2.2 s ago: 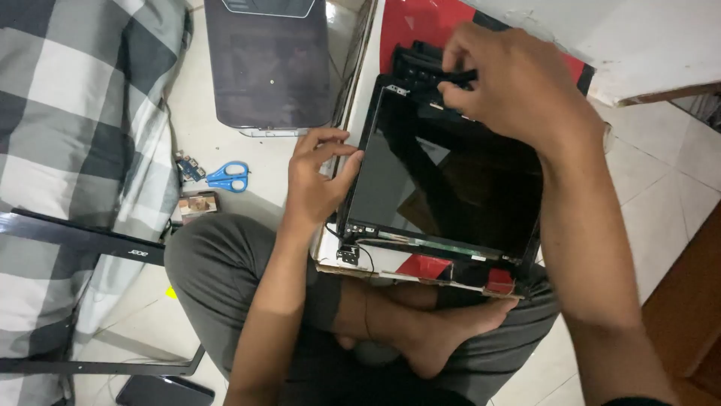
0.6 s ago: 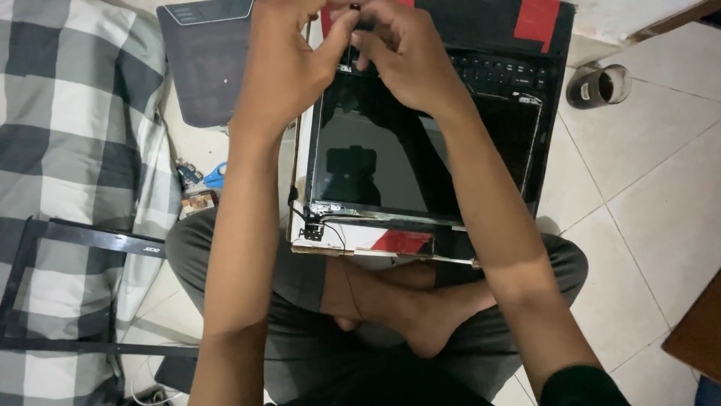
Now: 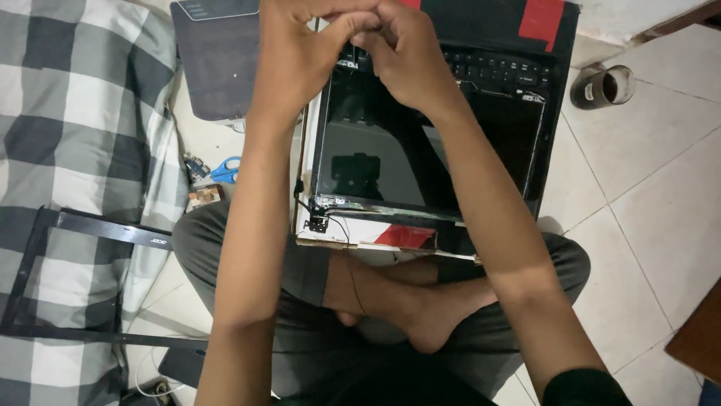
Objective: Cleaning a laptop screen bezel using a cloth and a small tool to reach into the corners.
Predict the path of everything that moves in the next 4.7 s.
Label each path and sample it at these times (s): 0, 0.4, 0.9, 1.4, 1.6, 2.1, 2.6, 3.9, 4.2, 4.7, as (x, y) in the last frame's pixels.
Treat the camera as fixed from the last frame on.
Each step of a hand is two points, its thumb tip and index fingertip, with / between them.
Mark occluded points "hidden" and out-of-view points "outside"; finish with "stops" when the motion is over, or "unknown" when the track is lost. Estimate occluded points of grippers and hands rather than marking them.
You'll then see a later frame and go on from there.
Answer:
black screwdriver: (356, 43) (359, 45) (357, 48) (394, 18) (504, 69) (512, 257) (489, 294) (457, 325) (470, 310) (506, 274)
tiny silver screw: (233, 79) hidden hidden hidden hidden hidden hidden (433, 319) (445, 297) (479, 265)
right hand: (352, 29)/(344, 25) (356, 32)/(346, 28) (356, 32)/(352, 35) (399, 25)/(390, 16) (482, 70)/(490, 56) (517, 259)/(521, 252) (484, 298)/(491, 287) (471, 336)/(468, 333) (489, 324)/(483, 316) (523, 279)/(517, 275)

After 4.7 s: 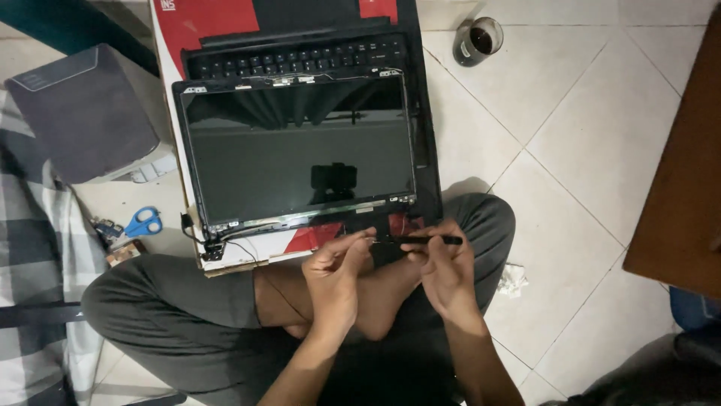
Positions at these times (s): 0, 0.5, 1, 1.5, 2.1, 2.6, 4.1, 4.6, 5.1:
black screwdriver: (419, 239) (464, 83) (430, 28) (431, 22) (414, 32) hidden hidden hidden hidden
tiny silver screw: (373, 239) (409, 79) (382, 65) hidden hidden hidden hidden hidden hidden
left hand: (366, 241)/(368, 235) (371, 287)/(373, 278) (372, 293)/(369, 290) (373, 289)/(370, 291) (379, 294)/(371, 294) (405, 26)/(410, 27) (413, 13)/(401, 10) (421, 22)/(438, 1) (415, 18)/(425, 10)
right hand: (433, 240)/(432, 237) (489, 82)/(493, 88) (441, 20)/(437, 10) (433, 17)/(430, 6) (402, 37)/(402, 30) (397, 38)/(401, 55) (385, 44)/(389, 49) (394, 45)/(393, 48) (398, 41)/(390, 46)

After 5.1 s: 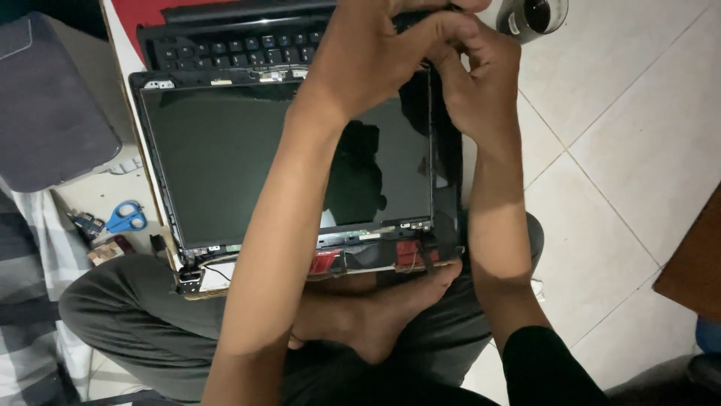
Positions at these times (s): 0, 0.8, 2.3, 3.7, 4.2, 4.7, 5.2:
black screwdriver: hidden hidden (418, 350) hidden (245, 277) (239, 266) (234, 276)
black laptop screen bezel: (43, 317) (43, 317) (43, 317) hidden hidden outside outside
left hand: (461, 18)/(477, 4) (461, 11)/(481, 34) (75, 347)/(64, 364) unknown
right hand: (431, 34)/(420, 40) (432, 44)/(421, 33) (415, 343)/(411, 335) (310, 247)/(291, 242) (273, 276)/(258, 269) (256, 270)/(248, 258) (370, 311)/(369, 300)

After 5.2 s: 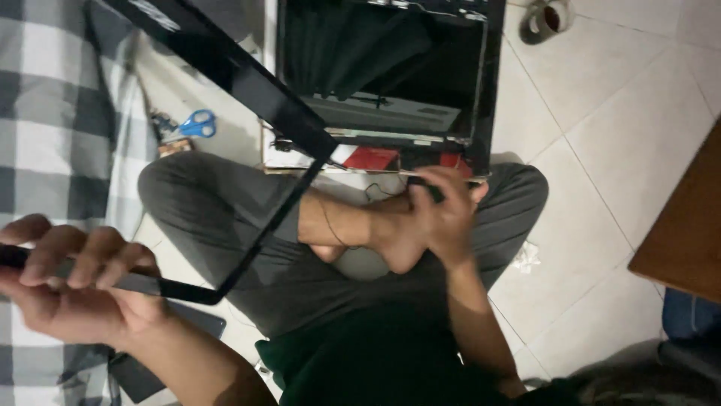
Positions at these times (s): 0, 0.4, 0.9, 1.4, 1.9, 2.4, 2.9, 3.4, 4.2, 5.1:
black laptop screen bezel: (158, 152) (259, 118) (359, 118) (439, 146) (403, 139) (398, 143) (409, 140) (501, 199) (456, 199) (485, 173)
crumpled white tissue: (526, 257) (526, 257) (559, 246) (362, 175) (333, 186) (320, 202) (319, 192) (325, 305) hidden (547, 182)
left hand: (6, 274)/(20, 238) (198, 170)/(223, 135) (288, 168)/(313, 145) (339, 198)/(365, 189) (327, 204)/(358, 187) (320, 216)/(344, 168) (333, 239)/(364, 181) (357, 289)/(379, 303) (367, 300)/(389, 244) (360, 299)/(375, 239)
right hand: (420, 189)/(422, 174) (521, 261)/(555, 259) (569, 245)/(569, 253) (398, 181)/(393, 169) (357, 194)/(346, 174) (351, 196)/(336, 186) (366, 191)/(352, 181) (375, 297)/(376, 276) (436, 289)/(431, 256) (527, 133)/(530, 113)

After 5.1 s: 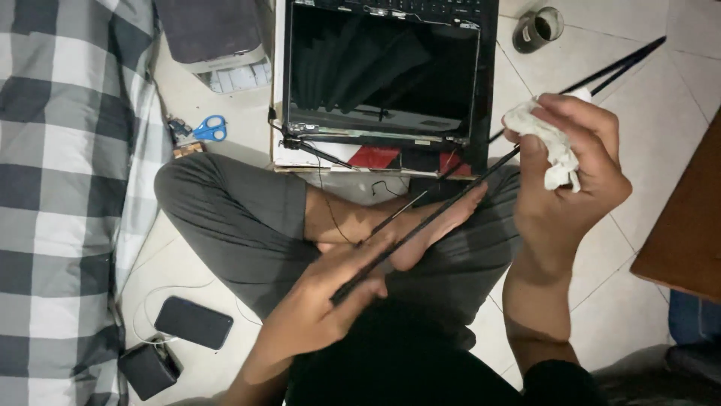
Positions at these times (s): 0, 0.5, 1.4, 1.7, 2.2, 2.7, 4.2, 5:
black laptop screen bezel: (490, 169) (456, 162) (505, 174) (464, 200) (453, 219) (356, 101) (331, 102) (304, 107)
crumpled white tissue: (543, 141) (425, 203) (408, 263) (562, 164) (647, 129) (544, 173) (517, 187) (378, 261)
left hand: (376, 285)/(389, 229) (375, 257)/(385, 223) (372, 272)/(379, 255) (366, 277)/(376, 258) (341, 295)/(355, 276) (207, 214)/(223, 221) (229, 190)/(273, 169) (243, 200)/(293, 167)
right hand: (529, 127)/(531, 111) (431, 222)/(413, 192) (427, 297)/(424, 243) (522, 157)/(537, 131) (637, 126)/(636, 97) (538, 170)/(554, 160) (515, 188)/(529, 187) (387, 268)/(363, 263)

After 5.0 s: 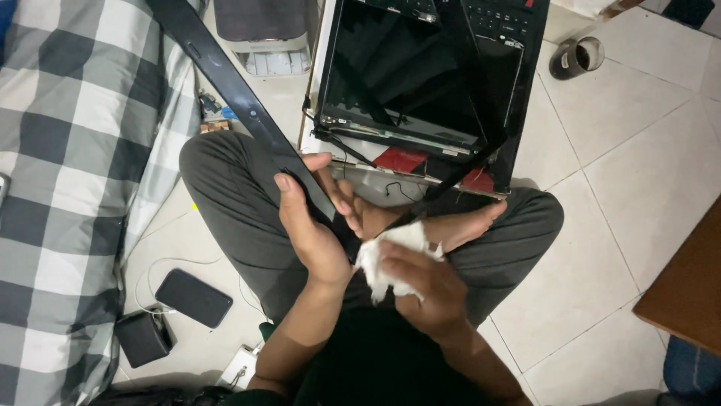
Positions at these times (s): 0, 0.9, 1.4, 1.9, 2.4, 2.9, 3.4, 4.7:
black laptop screen bezel: (349, 96) (412, 103) (422, 113) (357, 107) (333, 124) (325, 139) (324, 139) (332, 124)
crumpled white tissue: (394, 259) (454, 289) (444, 277) (452, 279) (423, 285) (422, 284) (421, 286) (433, 278)
left hand: (276, 178)/(328, 154) (288, 169)/(328, 145) (295, 171)/(338, 149) (262, 207)/(310, 166) (257, 246)/(291, 197) (256, 261)/(285, 215) (257, 265)/(285, 221) (263, 256)/(298, 211)
right hand: (402, 268)/(379, 259) (430, 302)/(456, 301) (453, 284)/(445, 279) (463, 266)/(472, 262) (420, 251)/(412, 239) (429, 247)/(412, 237) (430, 244)/(411, 238) (433, 244)/(433, 238)

